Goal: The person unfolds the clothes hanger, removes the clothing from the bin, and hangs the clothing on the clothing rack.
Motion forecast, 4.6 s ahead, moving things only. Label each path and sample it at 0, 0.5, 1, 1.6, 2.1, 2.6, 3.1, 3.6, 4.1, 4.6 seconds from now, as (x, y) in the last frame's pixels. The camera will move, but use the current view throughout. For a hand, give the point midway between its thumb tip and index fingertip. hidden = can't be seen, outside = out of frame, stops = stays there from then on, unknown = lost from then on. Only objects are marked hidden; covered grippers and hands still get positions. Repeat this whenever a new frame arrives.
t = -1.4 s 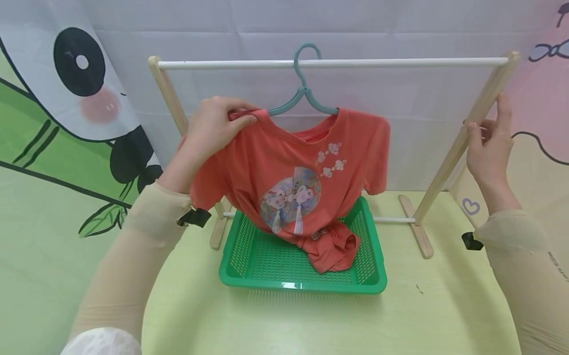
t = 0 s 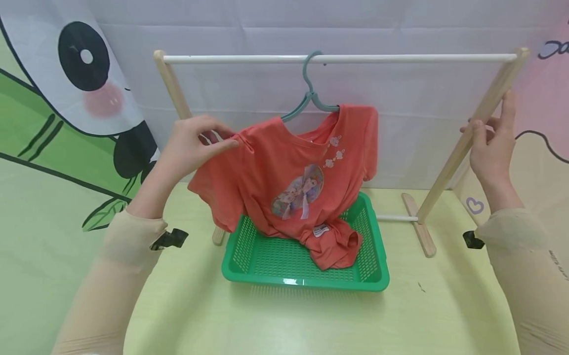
left hand: (230, 139) (215, 119) (193, 136) (195, 156) (205, 152) (256, 169) (302, 186) (317, 224) (309, 241) (308, 210)

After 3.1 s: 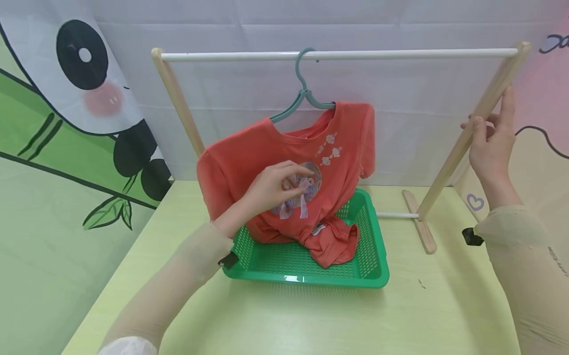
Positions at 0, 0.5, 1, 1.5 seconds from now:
left hand: (301, 184) (316, 223) (309, 240) (307, 209)

